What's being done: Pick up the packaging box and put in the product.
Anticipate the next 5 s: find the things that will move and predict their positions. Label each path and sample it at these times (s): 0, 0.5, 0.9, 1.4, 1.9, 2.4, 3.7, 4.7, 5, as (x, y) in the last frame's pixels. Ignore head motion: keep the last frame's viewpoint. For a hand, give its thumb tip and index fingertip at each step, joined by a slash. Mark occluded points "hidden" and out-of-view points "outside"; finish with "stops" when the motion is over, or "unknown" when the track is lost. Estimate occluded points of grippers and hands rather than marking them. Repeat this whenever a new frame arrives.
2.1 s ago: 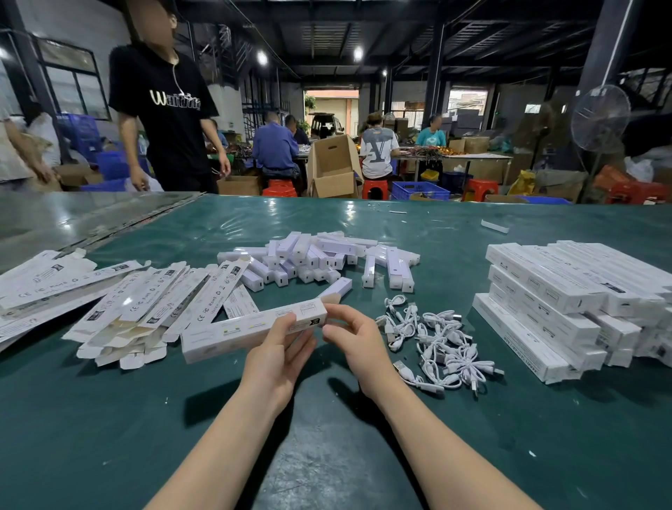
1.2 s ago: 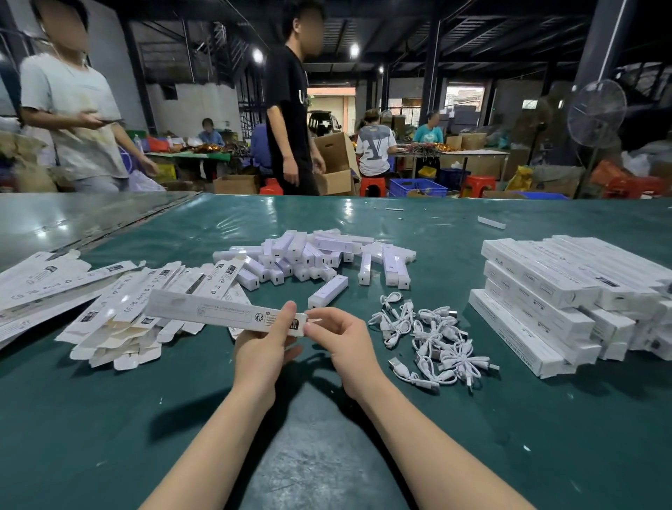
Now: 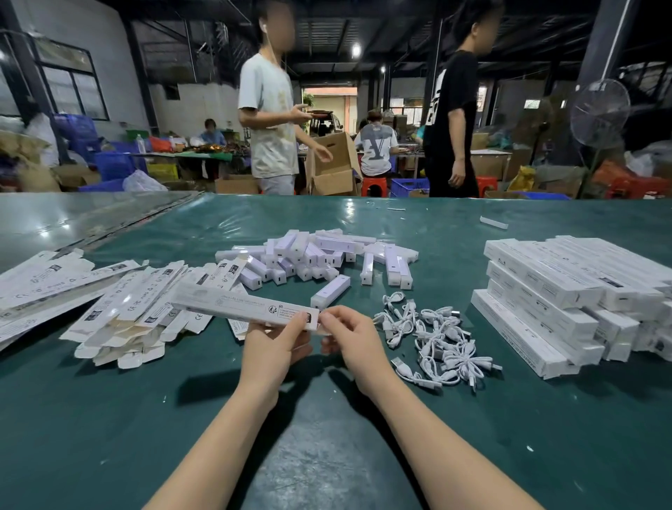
white lamp packaging box: (246, 307) (249, 308) (242, 306) (246, 313) (291, 304) (387, 256) (566, 254) stops
white lamp packaging box: (240, 325) (240, 325) (240, 325) (240, 325) (240, 325) (240, 325) (250, 314) (265, 282) (358, 305)
left hand: (304, 313)/(302, 312) (305, 312)/(307, 309) (298, 307)/(291, 305) (304, 308)/(303, 306) (267, 298)/(270, 306) (286, 294)/(292, 313) (258, 333)/(235, 301) (260, 298)/(259, 297) (338, 346)/(334, 317)
right hand: (320, 315)/(314, 318) (316, 319)/(314, 309) (315, 320)/(312, 313) (309, 316)/(315, 306) (338, 296)/(330, 292) (404, 256)/(394, 262) (344, 338)/(336, 340) (330, 320)/(330, 312) (338, 302)/(334, 305)

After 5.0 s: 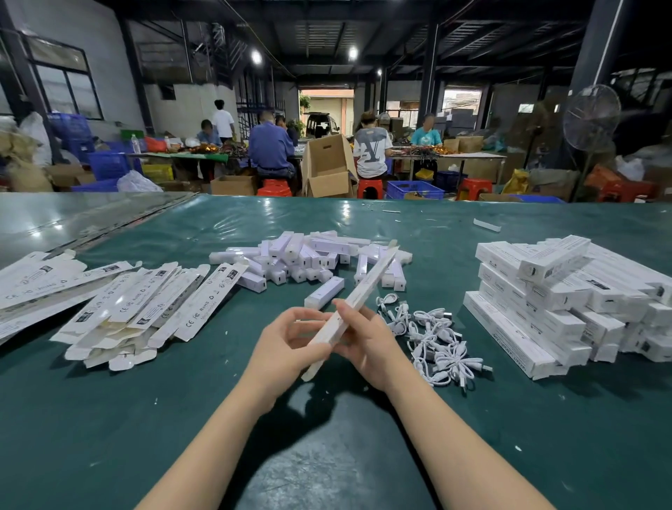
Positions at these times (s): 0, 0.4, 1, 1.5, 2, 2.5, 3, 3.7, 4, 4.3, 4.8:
white lamp packaging box: (351, 308) (371, 306) (367, 309) (367, 313) (364, 314) (368, 312) (368, 313) (382, 310) stops
left hand: (331, 349)/(327, 320) (311, 339)/(308, 326) (298, 334)/(294, 328) (294, 324)/(293, 322) (283, 310)/(282, 310) (291, 307)/(297, 314) (289, 307)/(294, 316) (322, 340)/(313, 301) (302, 320)/(322, 293) (320, 324)/(324, 284) (324, 330)/(322, 283)
right hand: (331, 305)/(327, 307) (347, 301)/(349, 299) (328, 331)/(331, 308) (321, 334)/(320, 303) (320, 337)/(315, 315) (324, 340)/(319, 317) (323, 341)/(318, 317) (331, 332)/(328, 315) (335, 326)/(333, 313) stops

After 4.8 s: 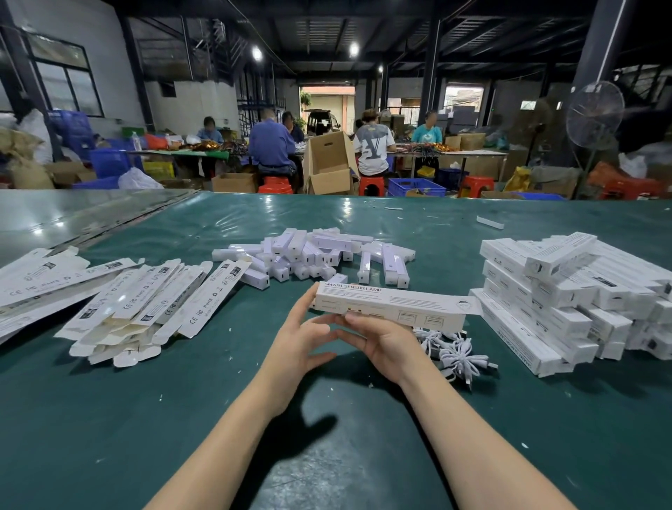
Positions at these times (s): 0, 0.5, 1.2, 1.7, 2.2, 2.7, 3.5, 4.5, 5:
white lamp packaging box: (393, 307) (325, 353) (268, 342) (258, 316) (260, 313) (262, 302) (236, 310) (263, 308) (301, 309)
small white bar lamp: (337, 280) (337, 280) (315, 300) (339, 321) (322, 296) (319, 305) (339, 304) hidden hidden
left hand: (329, 327)/(327, 280) (289, 301)/(302, 302) (245, 293)/(263, 307) (249, 309)/(259, 302) (255, 303)/(259, 301) (293, 306)/(290, 299) (265, 302)/(270, 302) (295, 307)/(301, 300) (327, 327)/(329, 313)
right hand: (341, 320)/(337, 309) (291, 321)/(281, 304) (328, 309)/(341, 309) (351, 322)/(358, 320) (333, 312)/(337, 294) (321, 326)/(329, 307) (351, 303)/(359, 295) (332, 308)/(327, 294) (321, 326)/(308, 321)

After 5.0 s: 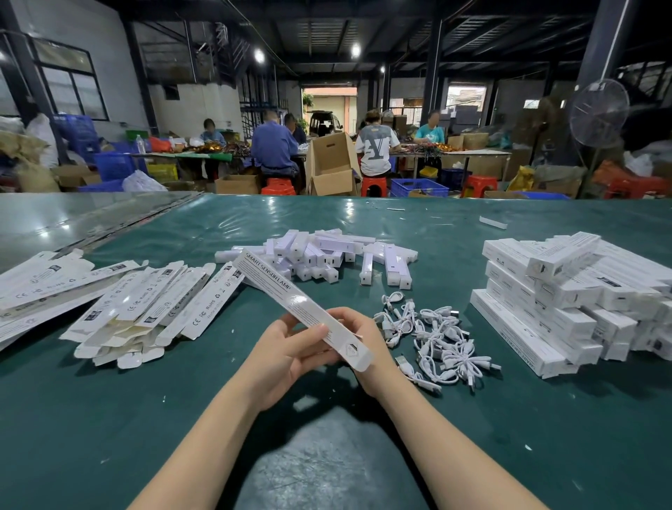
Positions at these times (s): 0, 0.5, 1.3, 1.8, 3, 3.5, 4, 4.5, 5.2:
white lamp packaging box: (302, 309) (256, 311) (266, 313) (260, 316) (272, 316) (288, 312) (287, 308) (264, 318) (259, 325)
coiled white USB cable: hidden (396, 314) (326, 308) (319, 319) hidden hidden hidden hidden hidden
left hand: (328, 327)/(331, 313) (279, 303)/(290, 305) (290, 308)/(306, 307) (286, 306)/(302, 305) (299, 313)/(311, 310) (312, 313)/(328, 315) (315, 315)/(322, 313) (311, 323)/(306, 312) (291, 309)/(290, 311)
right hand: (323, 326)/(309, 322) (387, 326)/(375, 313) (321, 317)/(330, 297) (317, 327)/(315, 314) (318, 327)/(316, 316) (321, 329)/(334, 316) (327, 334)/(331, 327) (327, 318)/(332, 313) (329, 316)/(323, 307)

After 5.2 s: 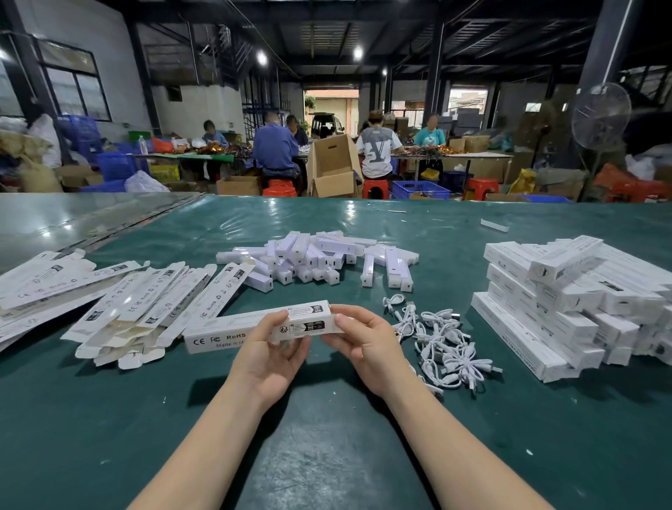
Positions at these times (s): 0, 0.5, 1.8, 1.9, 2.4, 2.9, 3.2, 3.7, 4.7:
white lamp packaging box: (260, 327) (273, 319) (274, 320) (274, 320) (258, 315) (381, 235) (539, 224) (551, 240) (551, 240)
white lamp packaging box: (218, 298) (218, 298) (218, 298) (218, 298) (218, 298) (218, 298) (218, 298) (218, 298) (241, 306)
left hand: (293, 310)/(291, 313) (303, 318)/(300, 309) (301, 320)/(303, 314) (301, 320)/(304, 314) (290, 312)/(291, 306) (275, 294)/(279, 305) (296, 301)/(300, 311) (301, 322)/(298, 320) (219, 317)/(231, 329)
right hand: (330, 318)/(325, 309) (338, 315)/(339, 315) (342, 314)/(342, 323) (343, 315)/(339, 321) (322, 319)/(321, 307) (394, 271)/(395, 275) (505, 255)/(508, 254) (405, 302)/(410, 287) (329, 347)/(318, 351)

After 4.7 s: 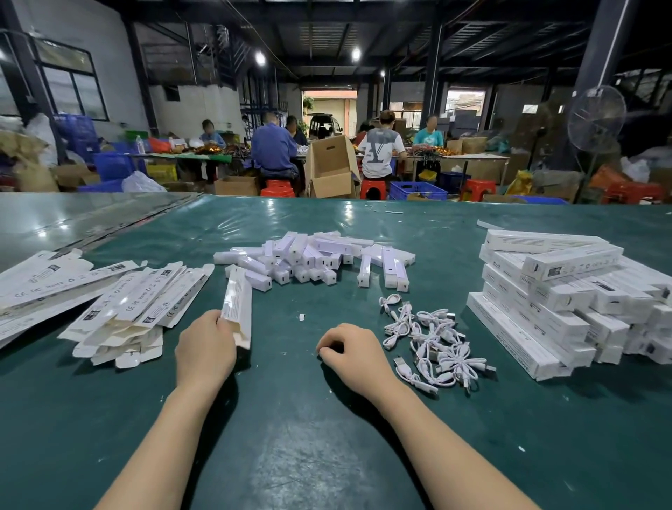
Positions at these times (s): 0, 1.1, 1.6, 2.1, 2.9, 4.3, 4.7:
white lamp packaging box: (237, 306) (379, 305) (388, 305) (384, 304) stops
left hand: (215, 317)/(227, 329) (305, 340)/(313, 321) (315, 342)/(324, 333) (314, 347)/(309, 346) (310, 343)/(318, 337) (318, 319)/(307, 301) (313, 318)/(306, 316)
right hand: (325, 347)/(314, 351) (358, 299)/(353, 300) (354, 299)/(363, 305) (350, 300)/(352, 310) (354, 296)/(351, 307) (355, 302)/(340, 307) (357, 300)/(339, 307)

